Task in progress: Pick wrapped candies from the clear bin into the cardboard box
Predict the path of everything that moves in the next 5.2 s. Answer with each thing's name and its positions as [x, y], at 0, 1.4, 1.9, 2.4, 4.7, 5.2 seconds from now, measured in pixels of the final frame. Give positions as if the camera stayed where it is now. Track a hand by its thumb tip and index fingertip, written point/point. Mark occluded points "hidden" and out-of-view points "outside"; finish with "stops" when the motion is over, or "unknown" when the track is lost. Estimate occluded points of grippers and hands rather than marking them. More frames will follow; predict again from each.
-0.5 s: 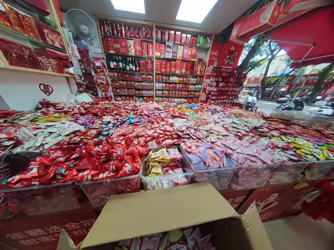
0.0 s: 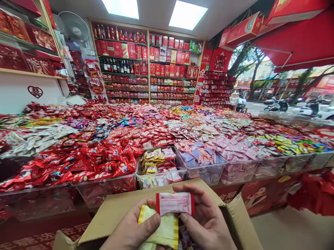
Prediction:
red-edged white candy packet: [175, 203] [161, 187] [170, 167] hidden hidden hidden
yellow candy packet: hidden hidden hidden [125, 192] [148, 168] hidden
right hand: [185, 212]/[184, 189] [169, 190]/[174, 185] [176, 165]/[171, 167] unknown

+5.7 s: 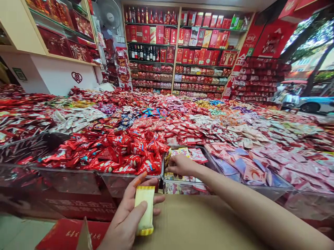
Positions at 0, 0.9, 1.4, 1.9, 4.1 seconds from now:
yellow candy packet: [145, 210] [194, 157] hidden hidden hidden
left hand: [148, 197]/[145, 177] [193, 158]/[192, 147] unknown
right hand: [167, 171]/[171, 173] [196, 153]/[194, 145] unknown

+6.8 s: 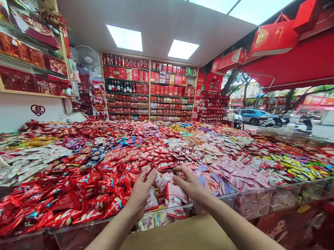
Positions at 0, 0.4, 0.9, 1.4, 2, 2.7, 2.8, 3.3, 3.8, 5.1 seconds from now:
red-edged white candy packet: [157, 179] [161, 184] [159, 192] [156, 189] [156, 190] [155, 189] [156, 187] [169, 186] hidden hidden
red-edged white candy packet: [151, 199] [158, 201] [150, 207] [149, 207] [149, 206] [150, 206] [151, 205] [143, 214] hidden [148, 190]
left hand: [160, 173]/[158, 174] [160, 179]/[161, 176] [160, 181]/[154, 176] [153, 179]/[148, 175] [155, 180]/[149, 177] [155, 179]/[153, 177] [154, 179]/[153, 176] [161, 191]/[162, 189] [162, 206]/[159, 206] [158, 167]/[161, 165]
right hand: [171, 179]/[171, 171] [160, 168]/[160, 167] [159, 176]/[158, 180] [168, 189]/[167, 185] [169, 198]/[169, 200] [159, 187]/[161, 188] [158, 187]/[161, 188] [173, 179]/[169, 181] [174, 200]/[167, 199] [164, 189]/[166, 193]

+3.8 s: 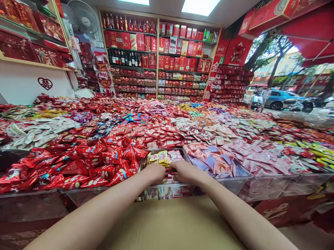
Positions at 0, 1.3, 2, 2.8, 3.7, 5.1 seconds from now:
red-edged white candy packet: hidden [151, 165] [162, 157] [163, 159] [165, 157] [177, 158]
left hand: [165, 179]/[163, 179] [161, 143]/[165, 141] [160, 149]/[162, 150] [162, 156]/[156, 146] [162, 156]/[158, 149] [171, 163]/[177, 160]
right hand: [178, 176]/[171, 173] [168, 165]/[170, 168] [162, 160]/[160, 158] [168, 157]/[168, 151] [167, 157]/[172, 156] unknown

